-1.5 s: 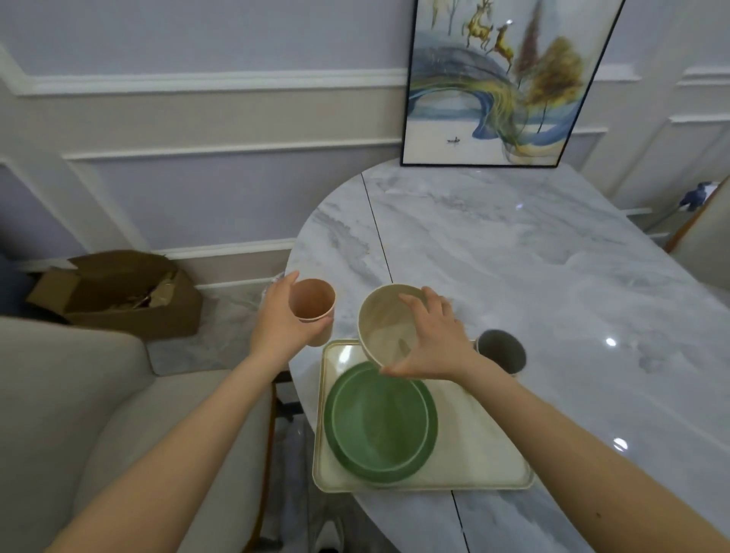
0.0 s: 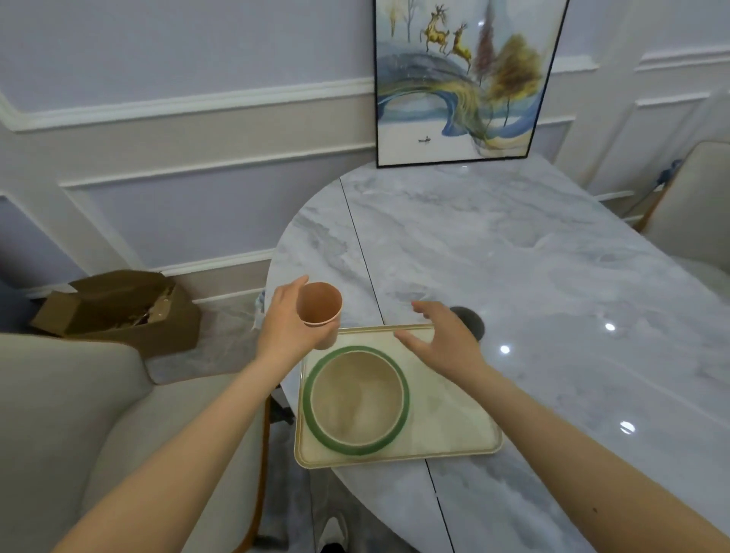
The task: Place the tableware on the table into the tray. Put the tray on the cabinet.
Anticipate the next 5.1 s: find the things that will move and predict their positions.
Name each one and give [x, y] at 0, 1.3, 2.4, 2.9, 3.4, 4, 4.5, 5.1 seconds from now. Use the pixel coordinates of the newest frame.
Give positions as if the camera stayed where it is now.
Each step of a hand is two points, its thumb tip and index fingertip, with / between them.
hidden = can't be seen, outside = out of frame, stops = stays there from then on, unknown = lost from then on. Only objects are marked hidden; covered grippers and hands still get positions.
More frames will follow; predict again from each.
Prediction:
pink cup: [319, 310] [463, 327] [451, 328] [451, 328] [438, 330] [418, 306] [314, 318] outside
beige bowl: [356, 397] [356, 397] [356, 397] [356, 397] [330, 409] [299, 405] [180, 482] outside
cream tray: [399, 397] [399, 397] [399, 397] [379, 402] [372, 402] [348, 390] [260, 433] outside
green plate: [356, 401] [356, 401] [356, 401] [356, 401] [333, 412] [304, 406] [204, 471] outside
stack of yellow, blue and gray cups: [465, 325] [465, 325] [465, 325] [465, 325] [419, 353] [400, 340] [292, 378] outside
left hand: [339, 318]/[305, 273] [487, 335]/[451, 292] [292, 400]/[299, 405] [289, 413]/[298, 418] [279, 413]/[296, 413] [246, 411]/[261, 410] [128, 491]/[144, 493] outside
right hand: [396, 332]/[412, 304] [526, 364]/[527, 371] [464, 377]/[477, 371] [462, 380]/[473, 377] [461, 385]/[457, 380] [446, 366]/[439, 357] [367, 375]/[365, 364] [104, 457]/[121, 442]

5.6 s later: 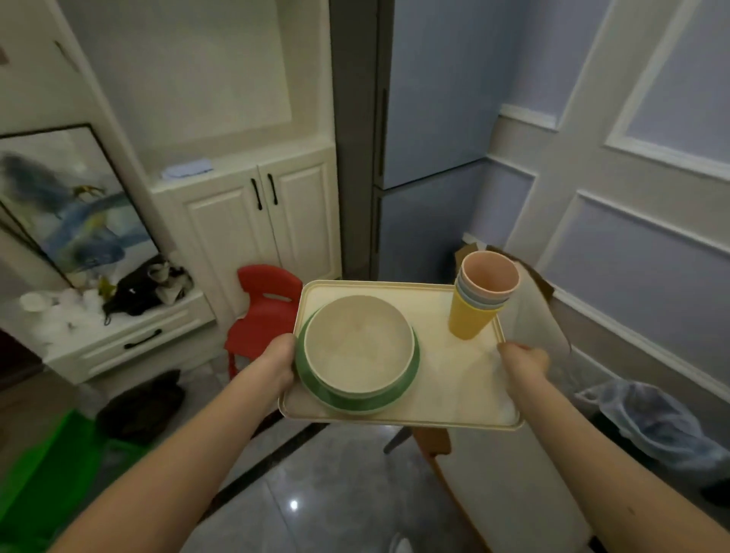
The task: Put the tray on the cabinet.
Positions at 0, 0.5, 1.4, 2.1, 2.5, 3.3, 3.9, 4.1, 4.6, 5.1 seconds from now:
pink cup: [488, 275] [364, 201] [303, 133] [297, 104] [294, 100] stops
beige bowl: [359, 347] [281, 271] [245, 179] [252, 145] [261, 142] [261, 149] [261, 148] [262, 148] [262, 144] [259, 141]
cream tray: [400, 353] [317, 283] [276, 197] [277, 160] [279, 154] [278, 158] [279, 157] [279, 156] [278, 153] [275, 150]
green plate: [357, 359] [281, 282] [247, 189] [254, 155] [262, 152] [262, 159] [262, 159] [262, 158] [263, 155] [259, 153]
stack of yellow, blue and gray cups: [472, 312] [360, 230] [302, 155] [298, 123] stops
left hand: [310, 339]/[322, 345] [238, 285]/[251, 286] [217, 198]/[226, 197] [227, 162]/[235, 156] [236, 161]/[244, 156] [236, 173]/[239, 170] [232, 172]/[231, 172] [240, 174]/[228, 166] [260, 181]/[228, 156] [256, 176]/[224, 153]
right hand: [502, 351]/[502, 350] [391, 262]/[392, 263] [330, 181]/[329, 184] [320, 146]/[325, 150] [316, 137]/[321, 142] [318, 142]/[318, 146] [313, 142]/[316, 145] [311, 142]/[315, 139] stops

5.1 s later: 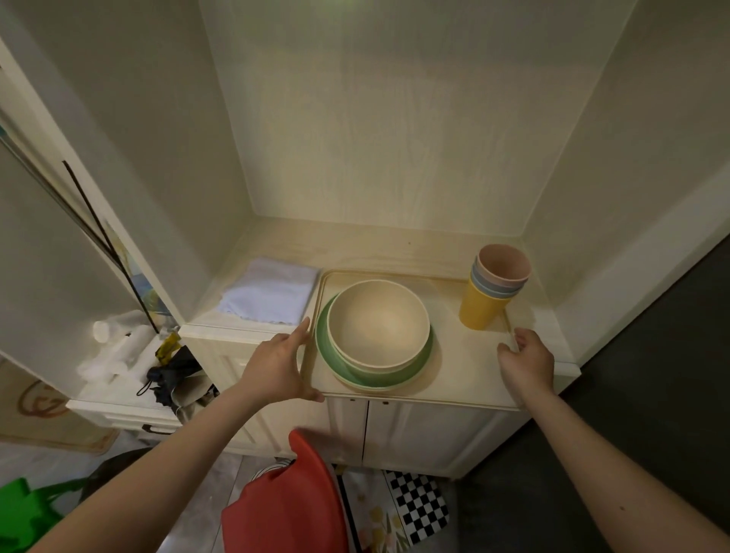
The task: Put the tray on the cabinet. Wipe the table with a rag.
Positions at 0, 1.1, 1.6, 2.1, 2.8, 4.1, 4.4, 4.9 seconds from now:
pink cup: [502, 266] [507, 209] [504, 201] stops
beige bowl: [379, 326] [408, 252] [408, 246] stops
cream tray: [413, 337] [433, 270] [433, 264] [424, 269] stops
green plate: [374, 339] [401, 270] [403, 262] stops
stack of yellow, blue and gray cups: [485, 302] [493, 243] [489, 235] stops
pale lavender rag: [271, 291] [271, 291] [271, 291] [271, 291] [271, 291] [278, 290] [282, 299] [260, 300]
left hand: [328, 400]/[308, 314] [367, 308]/[339, 268] [368, 299]/[350, 265] [314, 310]/[296, 295] [163, 325]/[174, 329] [175, 331]/[187, 327] [182, 322]/[196, 312] [148, 326]/[165, 315]
right hand: [501, 345]/[514, 330] [504, 287]/[509, 285] [497, 281]/[508, 270] [505, 301]/[510, 289] [256, 314]/[269, 299] [290, 291]/[288, 288] [305, 290]/[273, 291] [269, 301]/[257, 287]

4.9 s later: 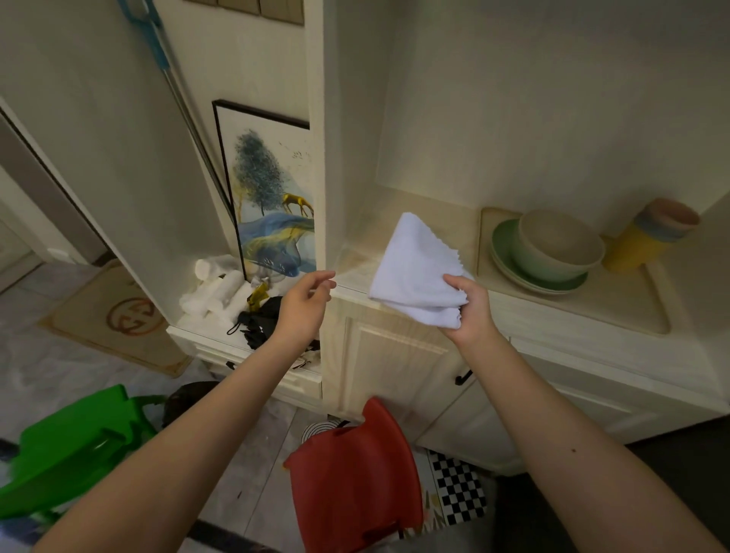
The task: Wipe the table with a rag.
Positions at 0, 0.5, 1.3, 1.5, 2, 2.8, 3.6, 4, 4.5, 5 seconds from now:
pale lavender rag: [420, 274] [328, 287] outside outside hidden hidden hidden hidden hidden hidden
left hand: [323, 279]/[334, 272] [181, 326]/[190, 312] unknown
right hand: [440, 277]/[430, 261] [353, 285]/[336, 269] outside outside unknown

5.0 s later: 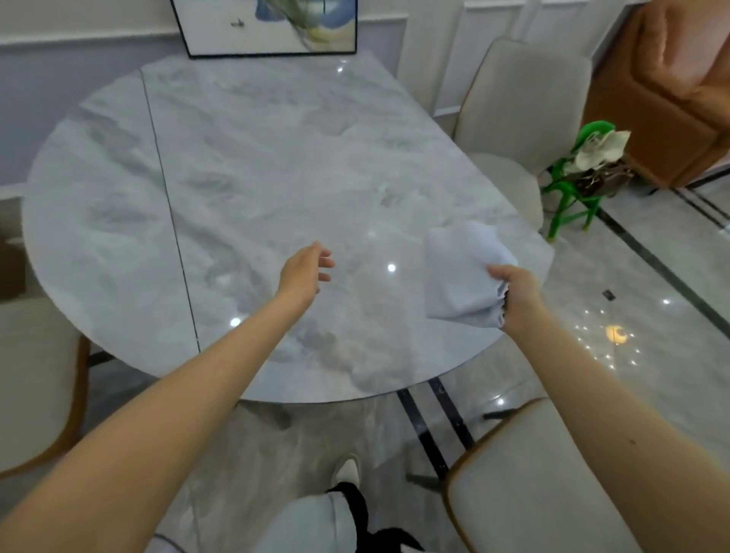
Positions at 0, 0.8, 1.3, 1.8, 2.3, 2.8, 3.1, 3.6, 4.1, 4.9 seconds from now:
pale lavender rag: [468, 274] [479, 127] [479, 107] [458, 111] [461, 91] [455, 59] [430, 51] [380, 24] [343, 64] [379, 116]
left hand: [317, 247]/[330, 256] [361, 153]/[369, 162] [367, 144]/[376, 149] [375, 162]/[381, 165] [423, 133]/[425, 134] [427, 116]/[428, 118] [407, 109]/[409, 112] [372, 83]/[376, 81] [347, 103]/[348, 104] [362, 83]/[359, 84]
right hand: [483, 270]/[472, 267] [494, 120]/[482, 122] [491, 96]/[481, 100] [469, 87]/[455, 99] [468, 71]/[454, 85] [462, 46]/[459, 50] [436, 38]/[428, 44] [385, 22]/[379, 34] [339, 65]/[333, 66] [385, 112]/[373, 127]

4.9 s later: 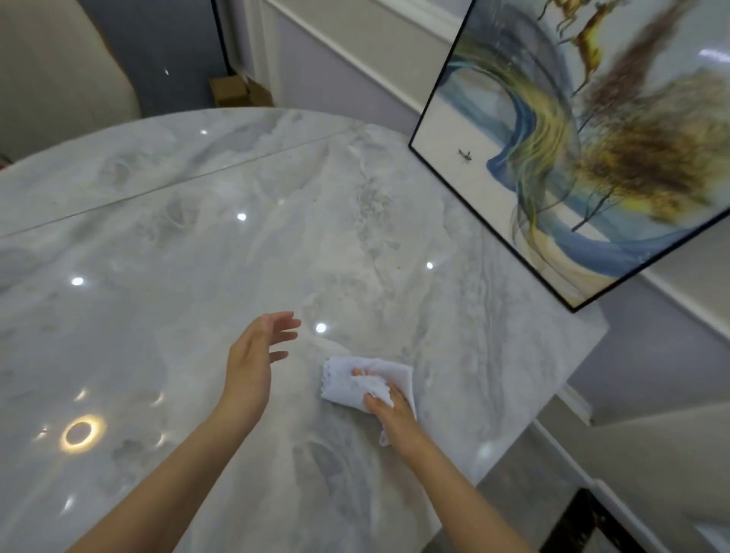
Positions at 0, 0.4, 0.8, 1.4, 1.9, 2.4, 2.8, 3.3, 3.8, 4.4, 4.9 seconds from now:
pale lavender rag: [367, 385] [459, 356] [607, 326] [541, 288] [521, 265] [472, 261] [383, 280] [306, 375] [305, 431] [495, 334] [582, 311]
left hand: [266, 316]/[294, 315] [295, 326]/[318, 325] [369, 282]/[392, 288] [375, 265]/[385, 275] [358, 256]/[371, 269] [325, 257]/[350, 267] [270, 270]/[300, 276] [179, 339]/[220, 342] [181, 351]/[221, 357] [331, 309]/[355, 322] [384, 298]/[404, 313]
right hand: [357, 394]/[358, 384] [485, 355]/[466, 350] [605, 333]/[589, 334] [534, 278]/[521, 286] [519, 257]/[512, 266] [471, 255]/[466, 267] [379, 272]/[377, 278] [306, 370]/[309, 363] [324, 419]/[320, 422] [525, 337]/[505, 325] [598, 314]/[598, 322]

